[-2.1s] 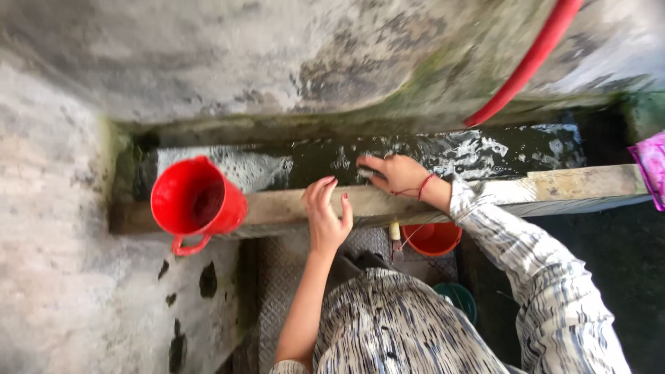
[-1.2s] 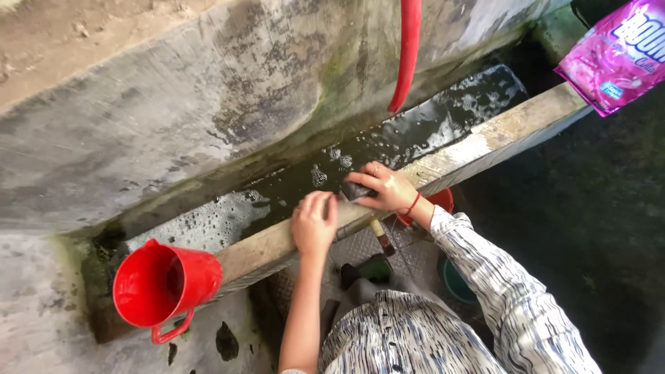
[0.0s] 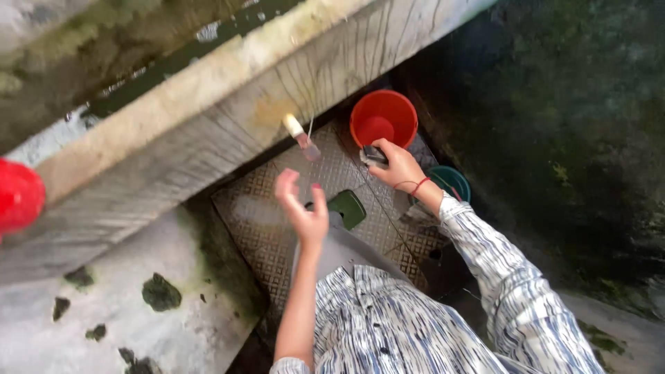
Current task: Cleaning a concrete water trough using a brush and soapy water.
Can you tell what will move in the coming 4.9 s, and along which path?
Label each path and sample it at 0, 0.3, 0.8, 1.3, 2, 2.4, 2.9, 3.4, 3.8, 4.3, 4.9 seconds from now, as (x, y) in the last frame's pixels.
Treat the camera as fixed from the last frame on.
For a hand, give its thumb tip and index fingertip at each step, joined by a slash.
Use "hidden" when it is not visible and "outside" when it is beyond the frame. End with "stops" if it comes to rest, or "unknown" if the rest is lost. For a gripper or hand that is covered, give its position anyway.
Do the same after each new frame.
black scrub brush with white bristles: (373, 157) (379, 194) (350, 208) (327, 191) (316, 199) (343, 196) (347, 188) (345, 193) (346, 197) (347, 224) (336, 224)
orange plastic bucket: (383, 122) (383, 122) (383, 122) (383, 122) (383, 122) (383, 122) (383, 122) (383, 122) (378, 136) (364, 208) (345, 233)
left hand: (316, 187)/(293, 172) (349, 210)/(339, 200) (349, 207)/(358, 204) (330, 189)/(329, 178) (318, 197)/(313, 189) (352, 195)/(348, 194) (355, 188)/(351, 192) (351, 191)/(348, 194) (350, 196)/(349, 198) (351, 226)/(343, 221) (344, 227)/(336, 222)
right hand: (370, 171)/(372, 149) (370, 198)/(379, 190) (354, 205)/(350, 205) (330, 198)/(325, 188) (321, 200)/(317, 198) (358, 189)/(351, 189) (366, 184)/(363, 184) (372, 173)/(371, 172) (372, 169)/(375, 171) (358, 243)/(359, 245) (351, 231)/(355, 230)

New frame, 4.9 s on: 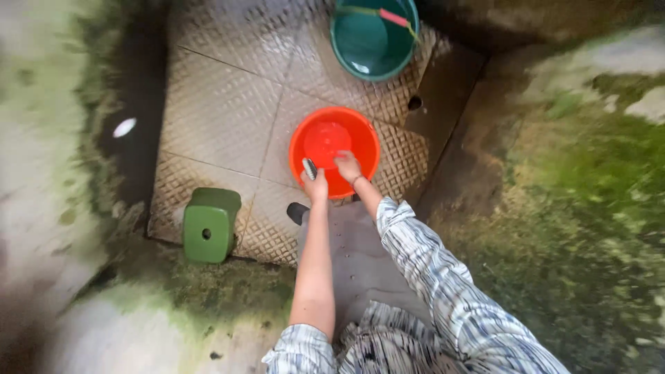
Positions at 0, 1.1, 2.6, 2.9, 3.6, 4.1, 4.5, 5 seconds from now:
black scrub brush with white bristles: (310, 169) (230, 206) (253, 203) (248, 203) (253, 200) (223, 242) (135, 326) outside
left hand: (320, 166)/(308, 165) (239, 205)/(226, 191) (266, 205)/(247, 195) (259, 201)/(244, 191) (235, 205)/(241, 182) (215, 266)/(205, 227) (132, 334)/(92, 298) outside
right hand: (334, 158)/(338, 151) (210, 196)/(197, 185) (317, 178)/(312, 174) (313, 173)/(310, 169) (246, 221)/(263, 209) (231, 248)/(226, 234) (142, 352)/(133, 302) outside

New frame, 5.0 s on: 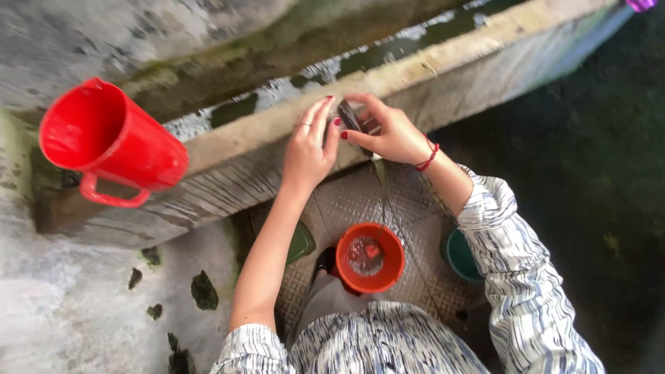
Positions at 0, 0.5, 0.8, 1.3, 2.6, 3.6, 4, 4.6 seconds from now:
black scrub brush with white bristles: (351, 121) (278, 105) (274, 119) (254, 115) (301, 40) (478, 229) (490, 254) (515, 252)
left hand: (337, 124)/(330, 100) (304, 94)/(301, 83) (287, 88)/(285, 85) (256, 99)/(257, 108) (299, 54)/(273, 28) (458, 247)/(461, 237) (456, 255)/(459, 257) (460, 232)/(461, 233)
right hand: (349, 138)/(350, 98) (295, 105)/(270, 92) (278, 127)/(273, 118) (269, 123)/(249, 126) (313, 51)/(286, 33) (476, 240)/(479, 217) (497, 249)/(490, 242) (528, 244)/(514, 243)

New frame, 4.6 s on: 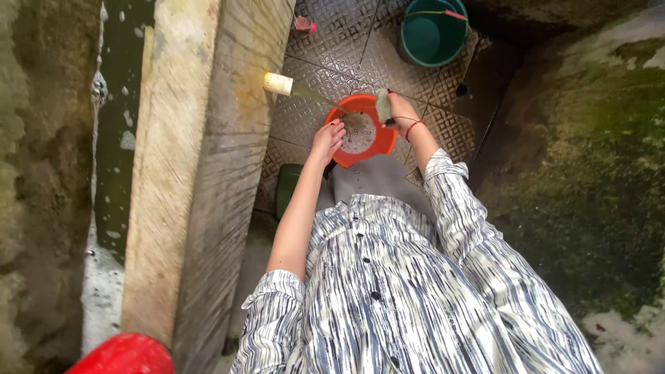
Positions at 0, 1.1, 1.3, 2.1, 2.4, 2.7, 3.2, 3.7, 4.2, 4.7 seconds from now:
black scrub brush with white bristles: (384, 107) (367, 101) (369, 106) (274, 209) (189, 313) (79, 364) (155, 306) (279, 191) (279, 178) (243, 207)
red plastic pitcher: (123, 357) (123, 357) (123, 357) (123, 357) (123, 357) (123, 357) (103, 244) (268, 150) (286, 147) (293, 150)
left hand: (334, 123)/(339, 118) (339, 118)/(337, 114) (349, 122)/(350, 122) (275, 222)/(258, 220) (191, 337)/(162, 370) outside outside (261, 232)/(269, 236) (285, 218)/(257, 209) (291, 219)/(257, 208)
right hand: (389, 92)/(379, 97) (360, 103)/(367, 93) (364, 111)/(367, 96) (271, 223)/(259, 206) (188, 330)/(165, 314) outside/(51, 365) (116, 313)/(104, 302) (277, 209)/(265, 188) (277, 193)/(267, 171) (287, 186)/(277, 179)

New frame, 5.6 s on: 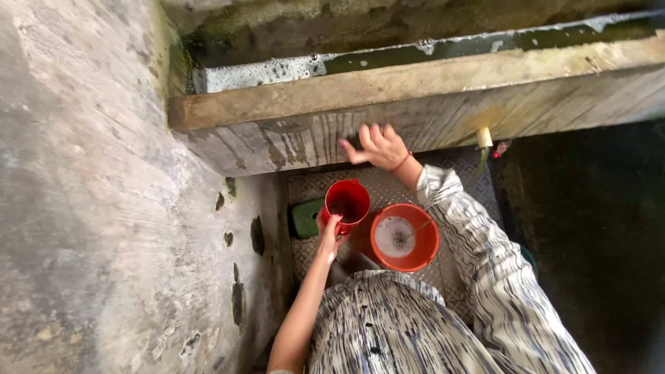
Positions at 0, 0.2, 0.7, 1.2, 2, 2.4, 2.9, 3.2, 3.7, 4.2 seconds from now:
black scrub brush with white bristles: (364, 138) (335, 156) (348, 164) (348, 158) (309, 167) (280, 164) (284, 163) (236, 143) (218, 138) (296, 167)
red plastic pitcher: (346, 204) (351, 205) (345, 207) (338, 205) (333, 204) (319, 201) (321, 202) (321, 203) (320, 207) (311, 210)
left hand: (339, 214)/(324, 206) (343, 215)/(328, 206) (336, 218)/(321, 209) (331, 217)/(315, 211) (325, 215)/(310, 211) (311, 213)/(295, 213) (312, 213)/(297, 217) (314, 217)/(301, 214) (314, 221)/(307, 222) (304, 223)/(288, 226)
right hand: (354, 136)/(341, 142) (329, 156)/(310, 161) (340, 166)/(330, 172) (350, 151)/(332, 162) (320, 165)/(297, 171) (292, 160)/(266, 169) (289, 168)/(275, 170) (244, 147)/(223, 142) (241, 147)/(213, 139) (300, 178)/(284, 178)

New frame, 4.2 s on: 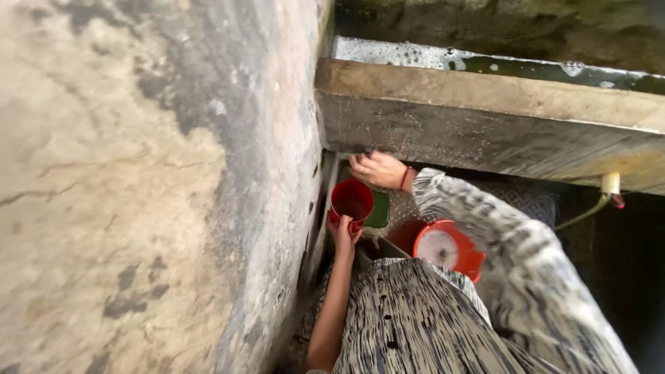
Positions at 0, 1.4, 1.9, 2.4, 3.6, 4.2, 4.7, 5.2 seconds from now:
black scrub brush with white bristles: (364, 159) (368, 216) (440, 161) (461, 168) (431, 187) (377, 192) (400, 187) (410, 179)
red plastic pitcher: (351, 203) (377, 213) (380, 207) (380, 208) (362, 216) (337, 223) (324, 225) (326, 228)
left hand: (349, 213)/(327, 211) (368, 224)/(353, 209) (373, 217)/(360, 203) (373, 218)/(361, 204) (356, 230)/(344, 216) (334, 238)/(318, 226) (321, 243)/(308, 231) (324, 243)/(306, 234)
right hand: (364, 171)/(349, 166) (362, 215)/(357, 212) (429, 163)/(447, 164) (518, 182)/(529, 178) (436, 186)/(443, 187) (369, 195)/(382, 200) (372, 186)/(383, 179) (387, 178)/(387, 176)

